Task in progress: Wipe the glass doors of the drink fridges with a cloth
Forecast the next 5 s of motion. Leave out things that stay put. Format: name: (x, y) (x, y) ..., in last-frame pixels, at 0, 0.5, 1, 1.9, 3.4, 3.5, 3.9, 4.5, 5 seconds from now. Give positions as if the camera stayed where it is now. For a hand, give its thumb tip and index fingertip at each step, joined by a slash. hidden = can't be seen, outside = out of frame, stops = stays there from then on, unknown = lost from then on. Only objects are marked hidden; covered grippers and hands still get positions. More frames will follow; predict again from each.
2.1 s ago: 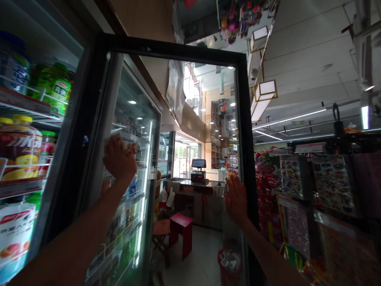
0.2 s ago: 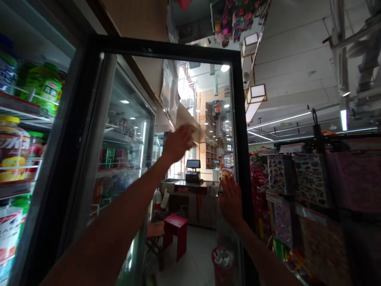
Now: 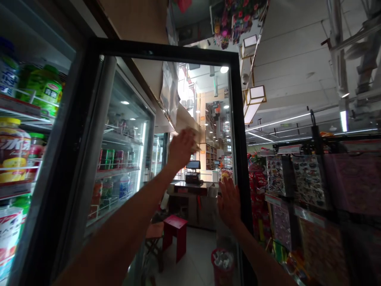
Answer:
beige patterned cloth: (190, 140) (192, 143) (143, 157) hidden (146, 200) (206, 220) (136, 198) (188, 205) (186, 193)
left hand: (193, 149)/(196, 138) (195, 151)/(195, 140) (153, 163)/(150, 152) unknown

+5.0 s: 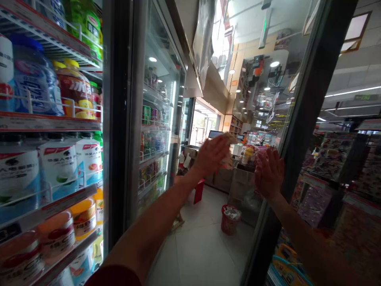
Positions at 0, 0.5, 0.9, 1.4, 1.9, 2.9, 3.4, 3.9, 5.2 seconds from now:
beige patterned cloth: (223, 153) (177, 142) (214, 153) (198, 156) (192, 168) (191, 193) (204, 171) (163, 152) (178, 140)
left hand: (222, 158)/(228, 145) (184, 148)/(183, 134) (208, 164)/(213, 153) (199, 166)/(204, 155) (191, 174)/(196, 163) (196, 203)/(199, 191) (208, 182)/(211, 169) (177, 161)/(171, 147) (183, 144)/(180, 130)
right hand: (257, 167)/(259, 153) (257, 168)/(260, 153) (255, 168)/(258, 153) (254, 167)/(256, 153) (255, 167)/(257, 153) (255, 168)/(257, 154) (255, 169)/(257, 154) (255, 171)/(257, 156) (250, 172)/(255, 157)

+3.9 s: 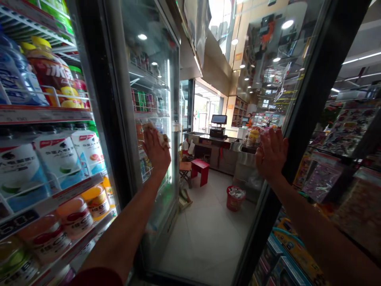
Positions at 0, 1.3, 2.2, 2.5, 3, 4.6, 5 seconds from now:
beige patterned cloth: (157, 137) (172, 123) (193, 111) (232, 127) (225, 131) (183, 203) (250, 194)
glass fridge door: (202, 145) (203, 147) (204, 146) (202, 147) (202, 145) (199, 158) (203, 159)
left hand: (173, 147)/(165, 132) (178, 128)/(173, 112) (196, 121)/(198, 104) (220, 131)/(228, 117) (210, 134)/(216, 122) (200, 198)/(188, 190) (262, 208)/(252, 193)
right hand: (257, 151)/(260, 135) (251, 153)/(257, 136) (251, 152)/(256, 137) (251, 152)/(256, 137) (251, 152)/(255, 137) (251, 161)/(256, 144) (368, 166)/outside

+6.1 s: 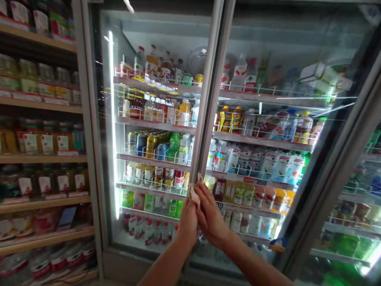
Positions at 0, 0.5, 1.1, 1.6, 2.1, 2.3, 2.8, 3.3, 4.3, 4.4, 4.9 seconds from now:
beige patterned cloth: (195, 192) (236, 134) (278, 118) (261, 124) (245, 130) (274, 128) (326, 122) (318, 129) (312, 127) (276, 125) (266, 129)
left hand: (197, 197)/(201, 190) (212, 147)/(205, 135) (214, 148)/(213, 136) (220, 147)/(219, 138) (218, 150)/(220, 141) (226, 146)/(228, 136) (239, 141)/(239, 130) (243, 137)/(244, 125) (249, 134)/(249, 122) (249, 134)/(249, 122) (246, 135)/(247, 123)
right hand: (196, 210)/(195, 188) (235, 140)/(232, 131) (263, 122)/(268, 114) unknown

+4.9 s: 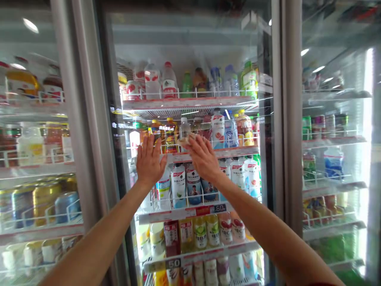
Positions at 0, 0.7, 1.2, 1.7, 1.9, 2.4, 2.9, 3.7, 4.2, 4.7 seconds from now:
beige patterned cloth: (189, 142) (220, 124) (144, 109) (121, 142) (147, 162) (221, 133) (246, 156) (268, 154) (213, 167) (158, 213)
left hand: (166, 157)/(160, 140) (141, 171)/(136, 154) (104, 172)/(94, 154) (111, 161)/(99, 143) (123, 165)/(113, 147) (176, 183)/(173, 168) (209, 199)/(210, 184) (212, 197)/(213, 181) (173, 209)/(174, 193) (135, 224)/(134, 206)
right hand: (204, 151)/(197, 138) (204, 134)/(207, 120) (145, 127)/(138, 109) (133, 161)/(120, 149) (158, 171)/(144, 161) (211, 157)/(206, 142) (241, 179)/(236, 167) (259, 175)/(257, 163) (216, 188)/(208, 177) (167, 216)/(154, 207)

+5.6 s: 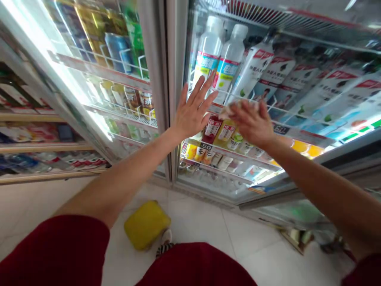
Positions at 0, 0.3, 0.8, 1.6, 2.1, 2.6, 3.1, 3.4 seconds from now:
beige patterned cloth: (236, 110) (269, 130) (370, 105) outside outside (281, 76) (226, 66) (193, 51)
left hand: (211, 114)/(218, 92) (255, 118)/(273, 95) (309, 125)/(337, 104) (300, 108)/(344, 79) (275, 92)/(308, 56) (246, 76)/(272, 31) (204, 63)/(211, 8) (184, 58)/(181, 0)
right hand: (240, 113)/(234, 103) (277, 132)/(266, 124) (352, 125)/(362, 107) outside outside (288, 92)/(287, 65) (233, 80)/(219, 58) (202, 69)/(187, 50)

